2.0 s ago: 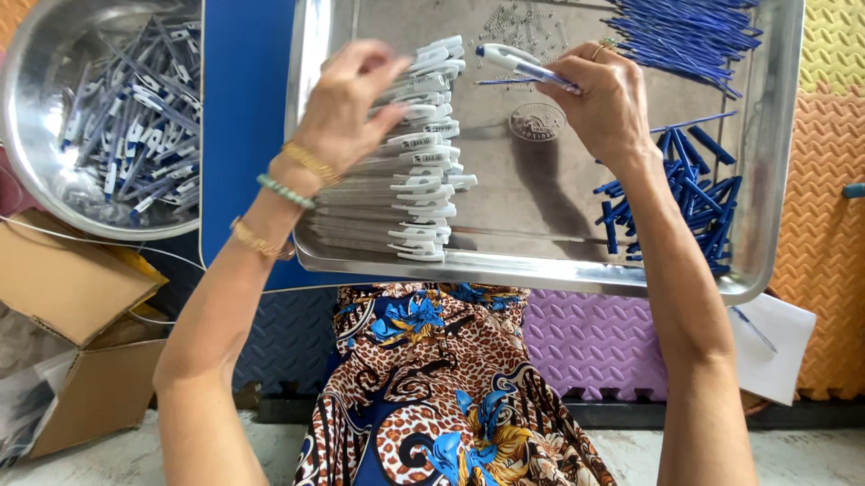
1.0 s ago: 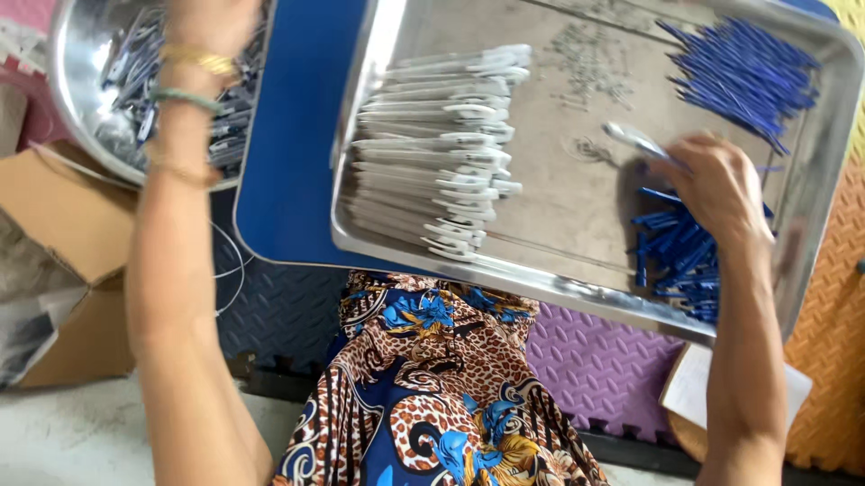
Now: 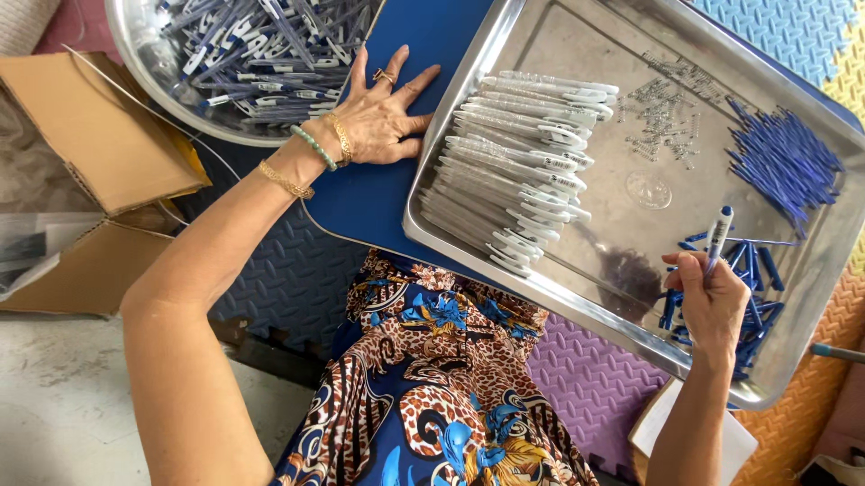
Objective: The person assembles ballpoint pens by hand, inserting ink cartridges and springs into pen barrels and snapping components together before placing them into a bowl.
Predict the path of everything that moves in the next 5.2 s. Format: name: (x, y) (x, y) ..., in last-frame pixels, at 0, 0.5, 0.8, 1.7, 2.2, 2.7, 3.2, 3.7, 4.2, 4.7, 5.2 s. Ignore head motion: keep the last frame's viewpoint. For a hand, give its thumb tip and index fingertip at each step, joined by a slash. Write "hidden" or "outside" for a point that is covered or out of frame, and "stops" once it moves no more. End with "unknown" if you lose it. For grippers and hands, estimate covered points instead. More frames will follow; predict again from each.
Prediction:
blue and white ballpoint pen: (714, 251) (583, 301) (589, 324) (580, 342) (647, 327) (698, 257) (745, 252) (736, 316) (715, 321) (714, 368) (795, 231)
rectangular steel tray of pen parts: (642, 184) (644, 185) (660, 185) stops
clear pen with white clip: hidden hidden hidden (378, 72) (366, 80) (574, 223) (631, 265) (602, 248) (601, 255) (599, 256) (620, 266)
clear pen with white clip: hidden (449, 77) (450, 91) (393, 84) (391, 95) (361, 102) stops
dark blue pen plunger: hidden hidden hidden hidden hidden hidden (615, 263) (662, 208) (661, 216) (661, 220) (687, 239)
left hand: (429, 147)/(457, 112) (436, 146)/(451, 112) (453, 127)/(477, 95) (386, 112)/(407, 92) (390, 98)/(389, 82) (584, 234)/(576, 210) (607, 276)/(630, 250) (601, 249)/(623, 233) (599, 263)/(621, 233) (600, 260)/(618, 237) (618, 272)/(641, 248)
right hand: (687, 254)/(668, 261) (567, 334)/(596, 299) (582, 320)/(602, 306) (578, 316)/(593, 313) (628, 318)/(618, 312) (624, 261)/(647, 236) (697, 240)/(670, 240) (664, 266)/(679, 273) (646, 260)/(661, 269) (689, 290)/(662, 297) (721, 222)/(703, 230)

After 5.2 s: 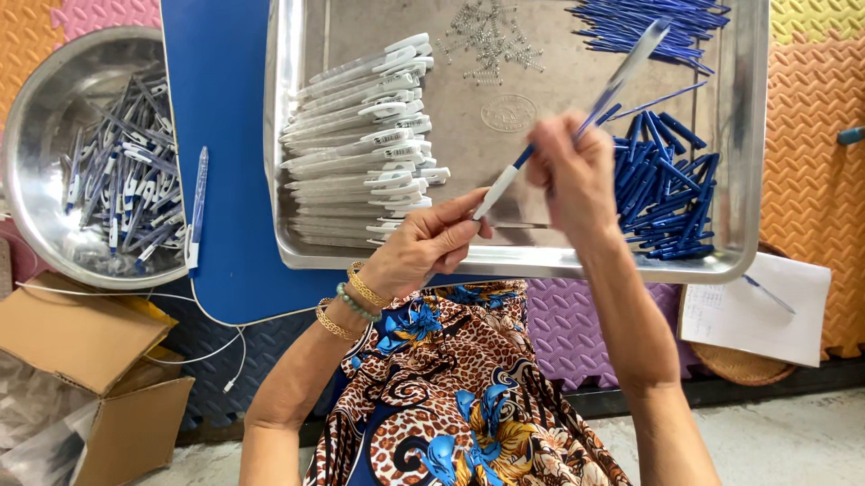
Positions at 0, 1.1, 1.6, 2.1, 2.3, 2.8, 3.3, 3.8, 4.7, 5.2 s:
blue and white ballpoint pen: (612, 88) (684, 37) (722, 30) (721, 37) (746, 54) (673, 69) (557, 79) (483, 156) (578, 182) (568, 196)
clear pen with white clip: (473, 219) (478, 152) (441, 47) (367, 60) (327, 66) (313, 47) stops
clear pen with white clip: (197, 211) (197, 211) (197, 211) hidden hidden hidden (210, 199) (358, 159) (449, 201) (449, 202)
thin blue ink refill: hidden (613, 67) (651, 29) hidden hidden hidden hidden hidden hidden hidden
left hand: (475, 225)/(490, 189) (492, 156)/(515, 143) (443, 38)/(451, 35) unknown
right hand: (545, 121)/(536, 138) (655, 32)/(645, 61) (703, 4)/(698, 25) (691, 43)/(680, 58) (727, 54)/(685, 84) (647, 80)/(624, 104) (549, 91)/(510, 120) (461, 174)/(442, 160) (522, 171)/(528, 175) (502, 187)/(519, 184)

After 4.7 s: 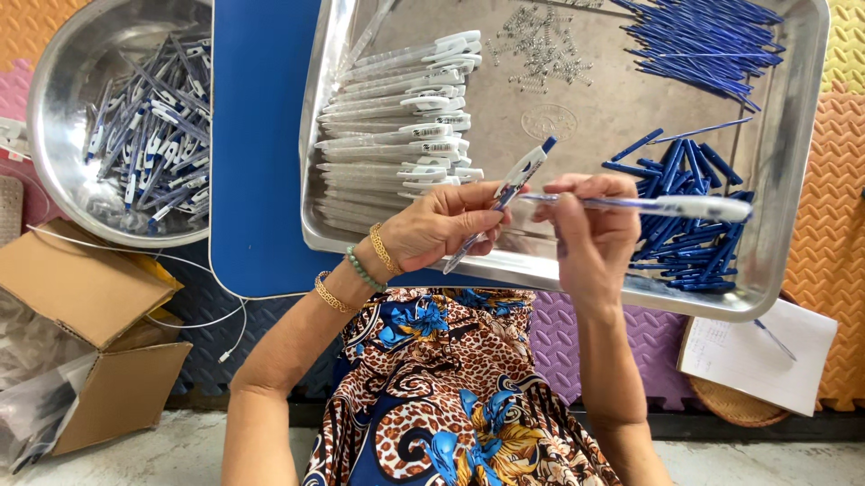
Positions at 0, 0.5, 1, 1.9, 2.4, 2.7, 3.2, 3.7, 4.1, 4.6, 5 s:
blue and white ballpoint pen: (635, 205) (622, 218) (608, 228) (547, 282) (621, 113) (708, 92) (722, 148) (779, 61) hidden hidden hidden
clear pen with white clip: (497, 207) (495, 208) (493, 212) (501, 208) (512, 210) (504, 215) (508, 211) (501, 96) (548, 72) (603, 44) (538, 38)
dark blue pen plunger: (549, 144) (539, 146) (529, 147) (535, 140) (589, 137) (624, 134) hidden hidden hidden hidden hidden
thin blue ink refill: hidden hidden hidden hidden hidden (574, 164) (585, 161) (701, 57) hidden hidden hidden
left hand: (497, 218)/(516, 185) (496, 211)/(514, 181) (493, 218)/(503, 178) (502, 213)/(509, 180) (522, 203)/(535, 179) (515, 216)/(533, 189) (522, 219)/(540, 189) (509, 113)/(519, 103) (521, 45)/(518, 35) (612, 67)/(595, 51) (540, 58)/(540, 45)
right hand: (577, 186)/(581, 191) (555, 200)/(571, 199) (535, 204)/(552, 207) (506, 226)/(518, 233) (568, 146)/(559, 149) (661, 98)/(651, 125) (672, 156)/(671, 167) (753, 41)/(732, 64) (769, 60)/(778, 53) (716, 31)/(700, 46) (760, 33)/(758, 55)

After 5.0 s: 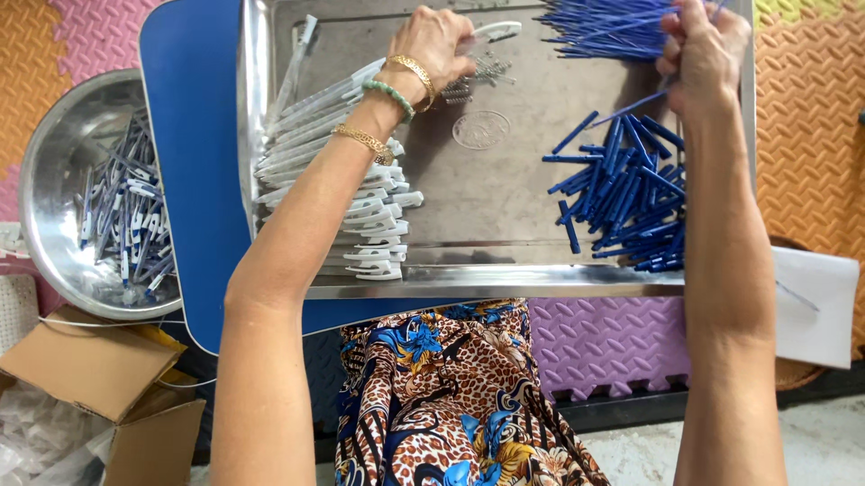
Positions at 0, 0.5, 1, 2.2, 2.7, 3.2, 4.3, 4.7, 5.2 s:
blue and white ballpoint pen: hidden (681, 7) (639, 58) (581, 102) (592, 102) (602, 102) (592, 113) (578, 118) (575, 118)
clear pen with white clip: (457, 43) (292, 64) (304, 103) stops
bunch of blue and white pens: hidden hidden hidden hidden hidden hidden (28, 236) (196, 176) (187, 193)
left hand: (470, 60)/(468, 46) (306, 76)/(310, 56) (200, 110)/(195, 115) (198, 204)/(189, 193) (206, 187)/(154, 188) (225, 241)/(189, 202) (120, 231)/(101, 237) (245, 164)/(206, 153) (203, 221)/(197, 195)
right hand: outside/(689, 8) (643, 24)/(637, 26) (601, 59)/(600, 64) (553, 113)/(548, 116) (595, 73)/(591, 75) (585, 86)/(580, 89) (574, 95)/(570, 100) (555, 107)/(551, 114) (549, 111)/(545, 116)

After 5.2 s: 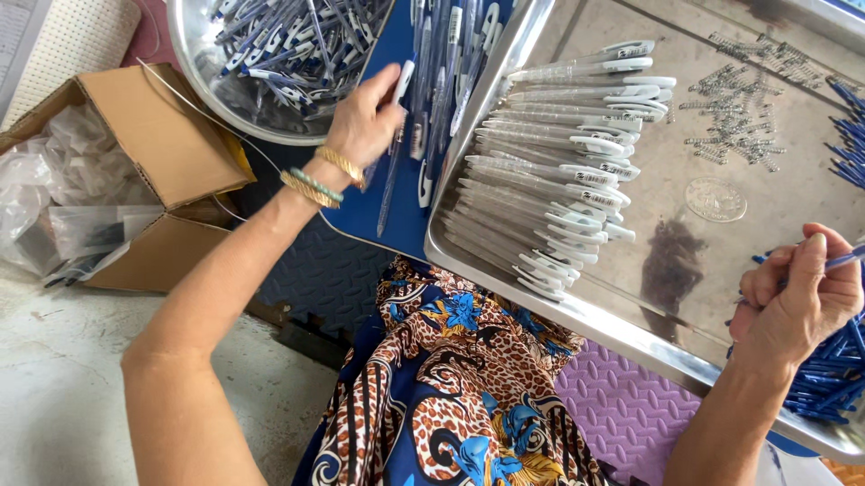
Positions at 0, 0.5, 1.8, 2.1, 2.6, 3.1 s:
blue and white ballpoint pen: (838, 262) (846, 278) (802, 306) (677, 336) (834, 185) outside
clear pen with white clip: (388, 119) (374, 107) (640, 242) (648, 236) (653, 224) (632, 190)
dark blue pen plunger: hidden (386, 23) (717, 186) (730, 182) (818, 182) outside
thin blue ink refill: hidden hidden (605, 268) (600, 267) (595, 244) (745, 178)
left hand: (396, 100)/(405, 71) (388, 101)/(398, 79) (653, 254)/(676, 222) (665, 246)/(680, 218) (666, 238)/(694, 209) (641, 211)/(677, 190)
right hand: (815, 237)/(803, 237) outside/(804, 256) (723, 255)/(731, 258) (662, 264)/(662, 266) (773, 185)/(747, 179) outside

